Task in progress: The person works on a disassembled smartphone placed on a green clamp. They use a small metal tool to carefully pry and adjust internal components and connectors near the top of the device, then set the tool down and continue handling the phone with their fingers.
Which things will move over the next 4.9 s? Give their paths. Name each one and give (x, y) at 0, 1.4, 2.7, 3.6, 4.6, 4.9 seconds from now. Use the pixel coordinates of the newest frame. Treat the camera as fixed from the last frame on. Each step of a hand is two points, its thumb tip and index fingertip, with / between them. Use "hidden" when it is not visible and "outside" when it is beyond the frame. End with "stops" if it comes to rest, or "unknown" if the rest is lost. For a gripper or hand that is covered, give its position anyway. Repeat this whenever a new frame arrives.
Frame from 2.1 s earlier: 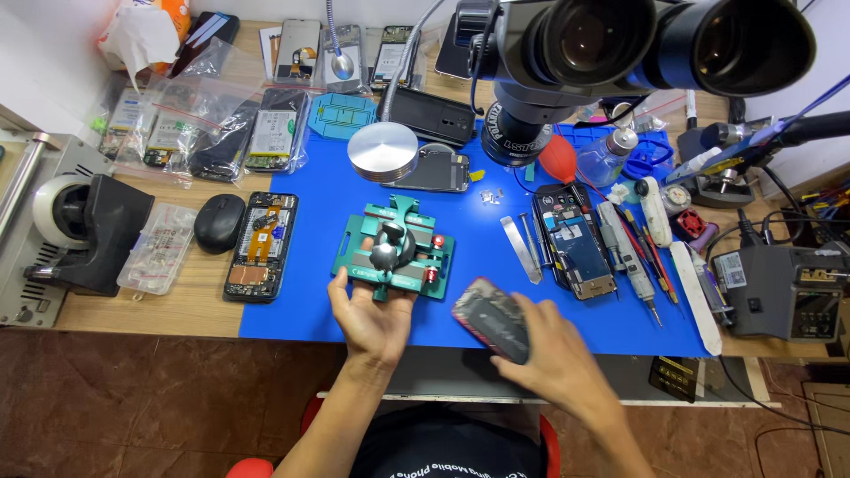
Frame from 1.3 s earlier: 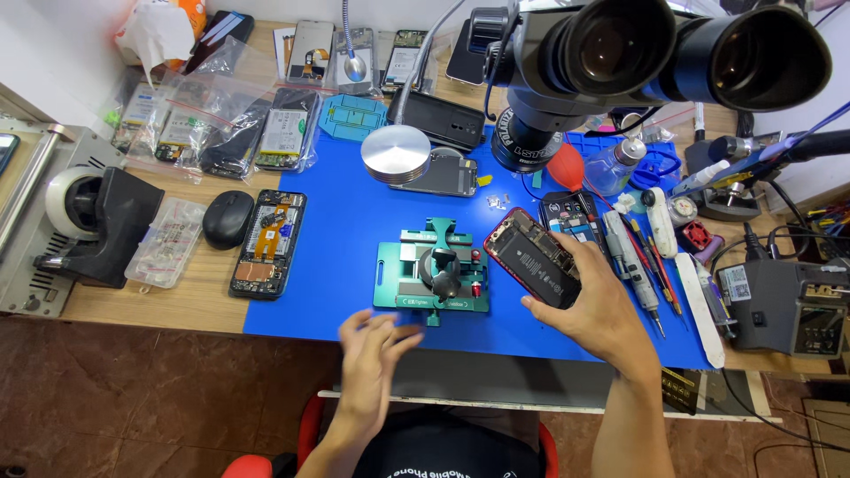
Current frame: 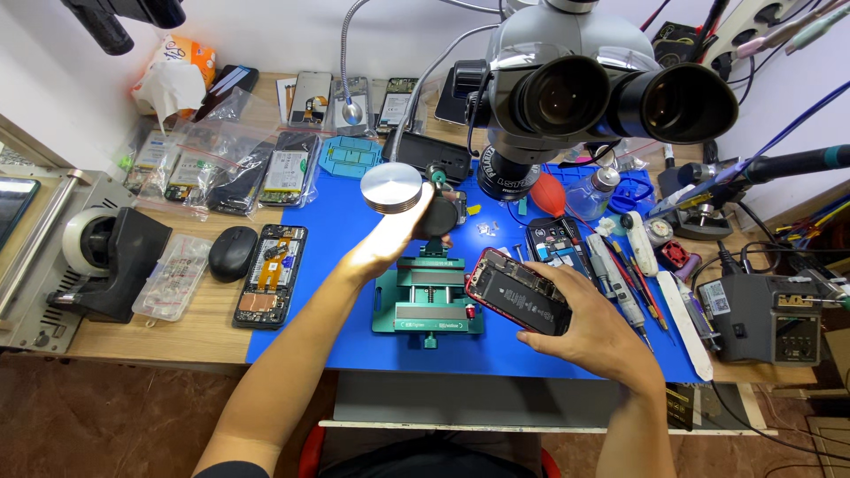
green clamp arm with black suction cup: (437, 215) (435, 214) (438, 213) (437, 211) (432, 210) (386, 227)
opened red smartphone body: (519, 293) (428, 292) stops
left hand: (442, 183)/(460, 191) (409, 193)/(448, 204) (401, 200)/(451, 199) (398, 203)/(450, 199) (433, 219)/(450, 198) (389, 219)/(400, 194)
right hand: (522, 341)/(524, 264) (479, 295)/(490, 262) (425, 350)/(429, 363) (444, 342)/(411, 343) stops

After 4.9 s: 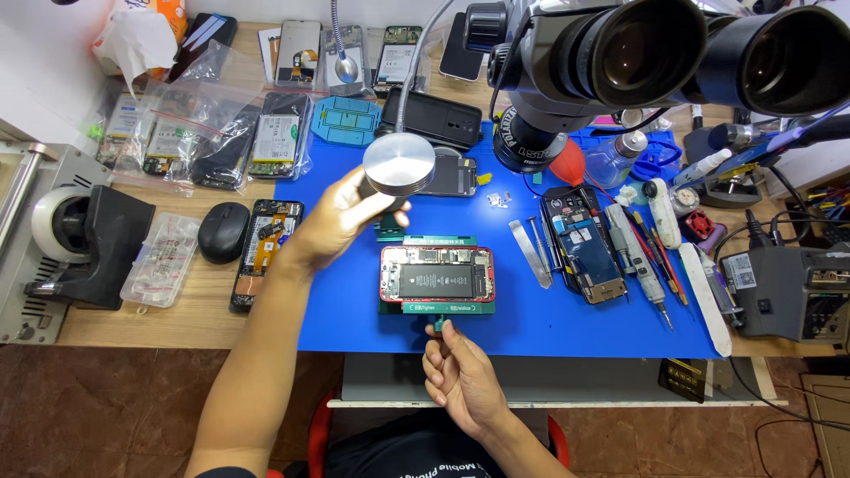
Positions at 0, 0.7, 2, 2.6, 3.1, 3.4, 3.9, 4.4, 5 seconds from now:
green clamp arm with black suction cup: (389, 206) (336, 232) (325, 225) stops
small silver support post: hidden hidden hidden (493, 276) hidden hidden hidden (424, 232) (418, 233)
small silver support post: hidden hidden hidden hidden hidden hidden hidden (504, 235) (468, 232)
left hand: (393, 198)/(404, 168) (342, 220)/(348, 219) (346, 220)/(348, 200) (484, 307)/(505, 274) (386, 212)/(393, 197) (415, 228)/(414, 209) (422, 230)/(424, 213) (423, 240)/(427, 225) (419, 235)/(430, 223)
right hand: (449, 323)/(426, 330) (451, 320)/(419, 329) (522, 154)/(530, 146) (496, 288)/(496, 291) (542, 158)/(555, 162) (534, 163)/(538, 175) (546, 176)/(548, 170) (498, 246)/(496, 224) (479, 246)/(459, 227)

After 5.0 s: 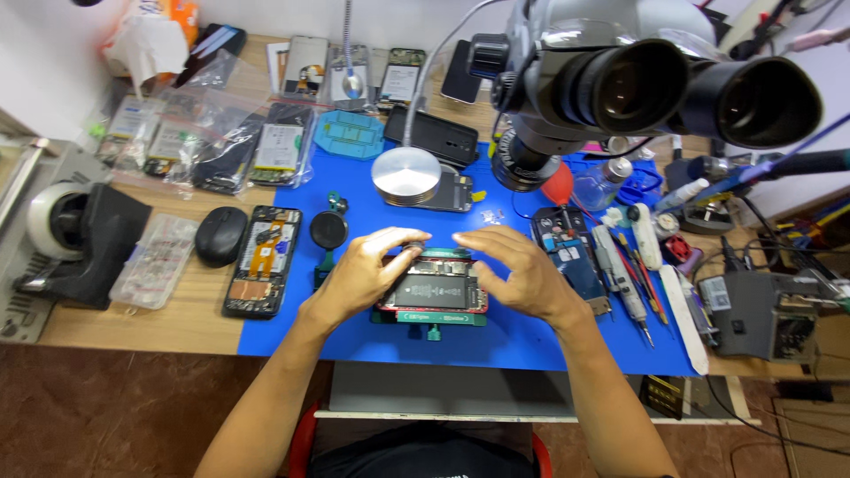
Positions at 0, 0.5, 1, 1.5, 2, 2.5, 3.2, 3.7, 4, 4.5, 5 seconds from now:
phone screen assembly: (574, 258) (583, 263) (592, 279) (484, 305) (435, 257) (438, 253) stops
left hand: (418, 247)/(429, 236) (402, 233)/(418, 210) (349, 241)/(359, 227) (378, 272)/(396, 248) (381, 241)/(386, 223) (386, 234)/(389, 220) (378, 233)/(380, 219) (381, 237)/(386, 224) (385, 241)/(388, 226) (400, 257)/(402, 233) (409, 254)/(410, 244)
right hand: (475, 261)/(456, 241) (567, 294)/(613, 271) (576, 314)/(627, 279) (512, 359)/(520, 278) (476, 281)/(472, 229) (480, 267)/(488, 221) (486, 249)/(487, 230) (486, 250)/(487, 235) (489, 250)/(490, 233) (489, 252)/(494, 241) (486, 252)/(492, 240)

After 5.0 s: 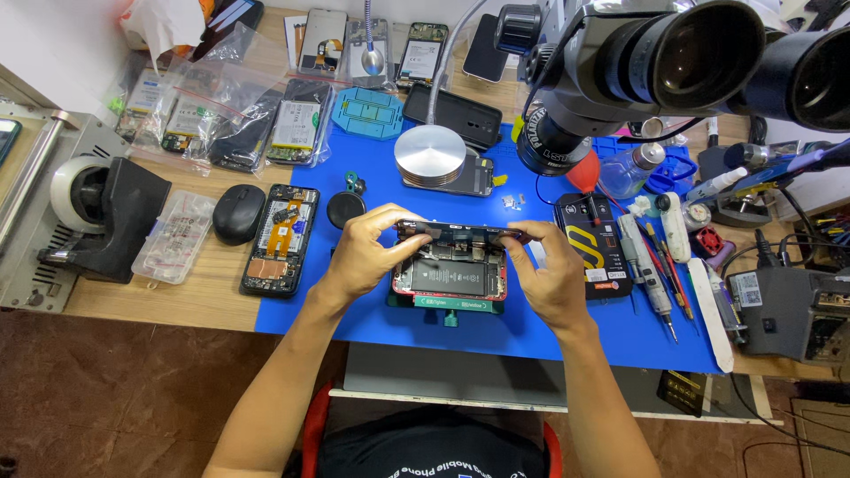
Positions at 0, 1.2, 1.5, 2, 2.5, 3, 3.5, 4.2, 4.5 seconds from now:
left hand: (426, 237)/(427, 227) (429, 233)/(433, 221) stops
right hand: (506, 238)/(513, 226) (495, 242)/(500, 231) (492, 240)/(500, 229) (486, 243)/(488, 222) (485, 244)/(483, 219) (479, 243)/(476, 224) stops

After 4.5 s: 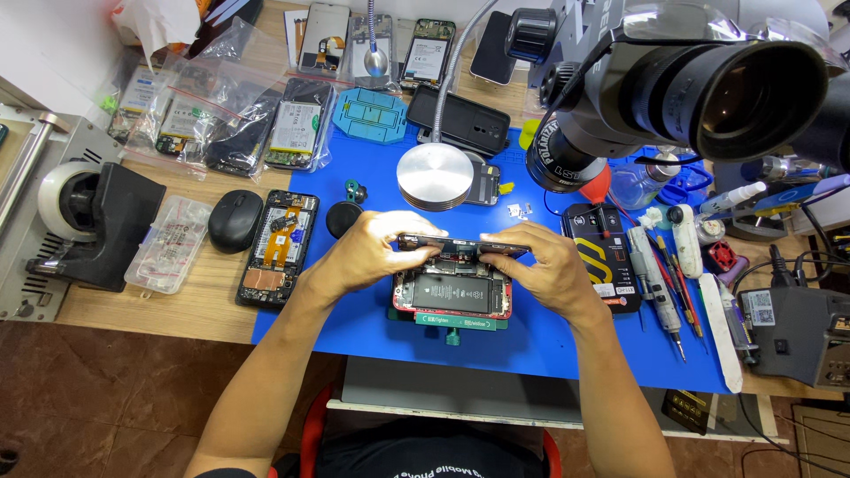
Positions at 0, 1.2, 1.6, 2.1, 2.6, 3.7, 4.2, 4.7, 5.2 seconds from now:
left hand: (435, 249)/(441, 240) (398, 293)/(398, 287) (409, 302)/(411, 295) (405, 300)/(409, 290) (404, 298)/(408, 288) (405, 297)/(410, 291) (405, 296)/(410, 292) (404, 297)/(408, 285) (395, 274)/(399, 235)
right hand: (485, 255)/(484, 241) (469, 278)/(463, 273) (465, 283)/(459, 277) (468, 284)/(459, 278) (464, 284)/(455, 276) (466, 283)/(460, 275) (467, 283)/(456, 275) (464, 282)/(454, 275) (469, 284)/(461, 281)

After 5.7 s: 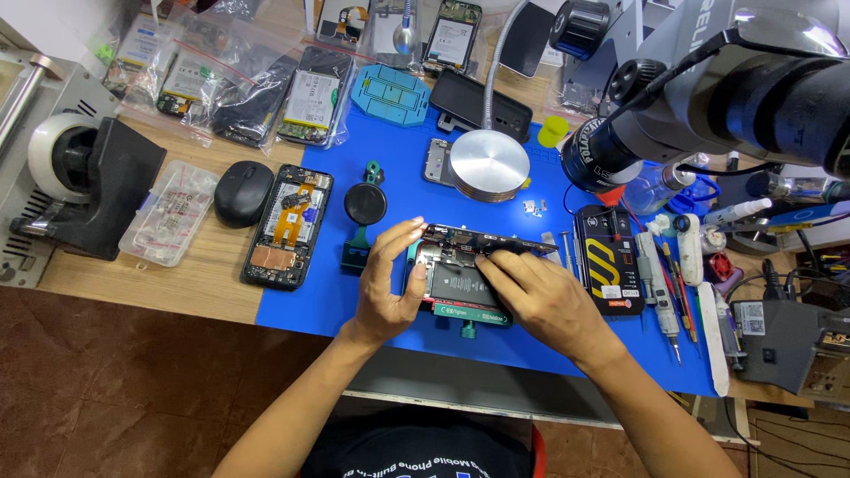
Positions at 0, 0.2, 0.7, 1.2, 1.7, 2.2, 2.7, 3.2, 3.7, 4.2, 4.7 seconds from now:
left hand: (420, 264)/(423, 231) (420, 264)/(422, 236) (418, 261)/(421, 236) (417, 275)/(421, 259) (469, 302)/(473, 268) (484, 295)/(479, 262) (473, 285)/(470, 261) (472, 283)/(474, 260) (473, 281)/(474, 259) (469, 280)/(475, 262) (469, 281)/(477, 265)
right hand: (496, 276)/(482, 264) (496, 274)/(482, 264) (499, 272)/(483, 263) (493, 274)/(488, 267) (489, 267)/(487, 265) (491, 266)/(488, 263) (494, 264)/(498, 265) (500, 267)/(502, 265) (498, 268)/(499, 266) (490, 264)/(491, 265) (486, 262)/(493, 263)

